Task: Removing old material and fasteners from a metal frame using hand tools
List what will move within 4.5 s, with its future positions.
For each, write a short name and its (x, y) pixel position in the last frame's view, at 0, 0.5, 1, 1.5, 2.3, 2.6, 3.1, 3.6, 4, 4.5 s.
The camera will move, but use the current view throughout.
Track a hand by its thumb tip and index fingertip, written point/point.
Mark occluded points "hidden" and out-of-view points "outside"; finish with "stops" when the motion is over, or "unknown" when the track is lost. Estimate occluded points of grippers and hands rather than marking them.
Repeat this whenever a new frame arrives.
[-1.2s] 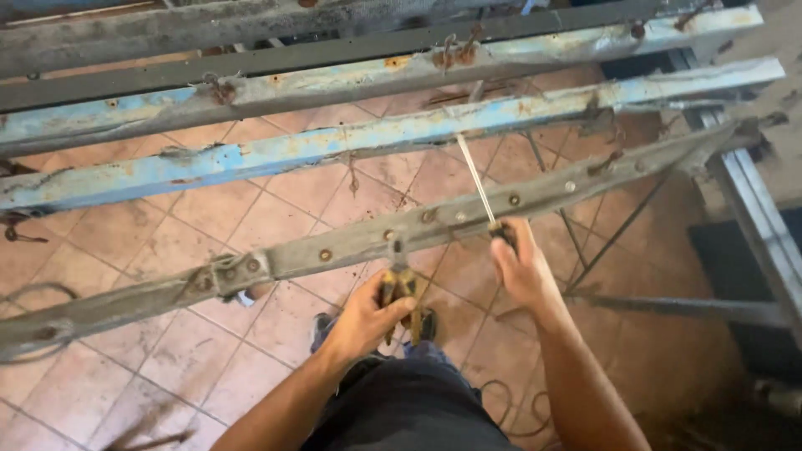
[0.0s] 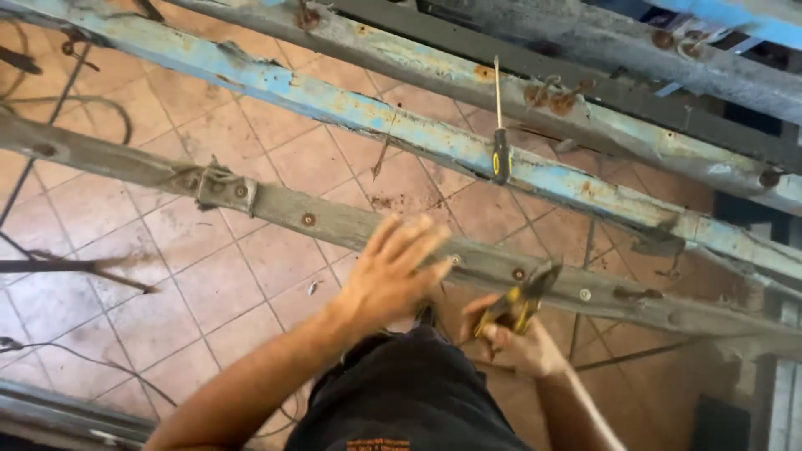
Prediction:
yellow-handled cutting pliers: (518, 304) (520, 303) (444, 288) (433, 262) (431, 263) (439, 264) (440, 263) (437, 265) (449, 295) (498, 280)
short rusty wire piece: hidden (450, 245) (425, 254) (406, 252) (411, 271) (409, 270) (413, 270) hidden hidden hidden
left hand: (446, 278)/(451, 262) (451, 242)/(442, 245) (438, 251)/(440, 247) (428, 244)/(424, 241) (434, 267)/(421, 262) (464, 255)/(467, 265) (464, 255)/(484, 282) (462, 254)/(464, 278) (451, 277)/(460, 282) (420, 256)/(413, 236)
right hand: (482, 323)/(466, 306) (494, 339)/(480, 332) (425, 332)/(427, 307) (421, 315)/(416, 289) (434, 274)/(418, 286) (456, 263)/(416, 300) (462, 260)/(426, 307) (445, 279)/(435, 317) (458, 323)/(450, 317) (486, 308)/(484, 309)

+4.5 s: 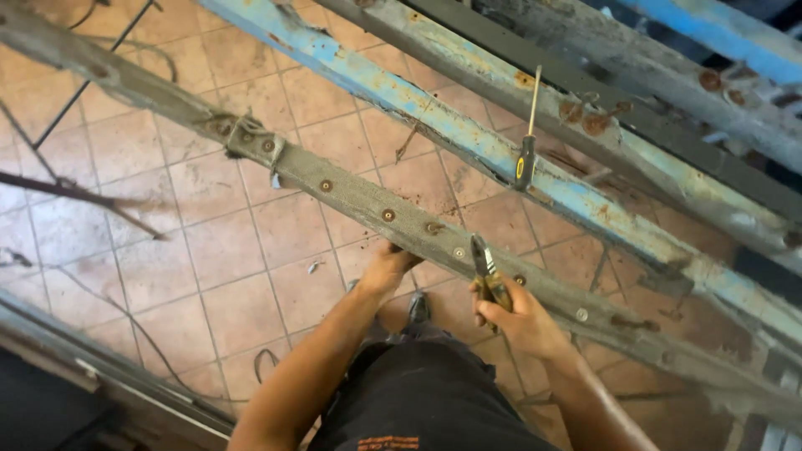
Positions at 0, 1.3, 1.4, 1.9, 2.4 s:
screwdriver with black and yellow handle: (530, 134) (530, 134) (530, 134) (527, 126) (447, 316)
yellow-handled cutting pliers: (489, 279) (596, 195) (591, 187) (592, 198) (592, 198)
left hand: (418, 248)/(415, 229) (440, 254)/(442, 248) (443, 253)/(443, 248) (444, 240)/(436, 240) (418, 239)/(427, 208)
right hand: (471, 304)/(469, 305) (582, 211)/(613, 193) (581, 205)/(609, 186) (513, 171)/(534, 143) (442, 366)/(457, 340)

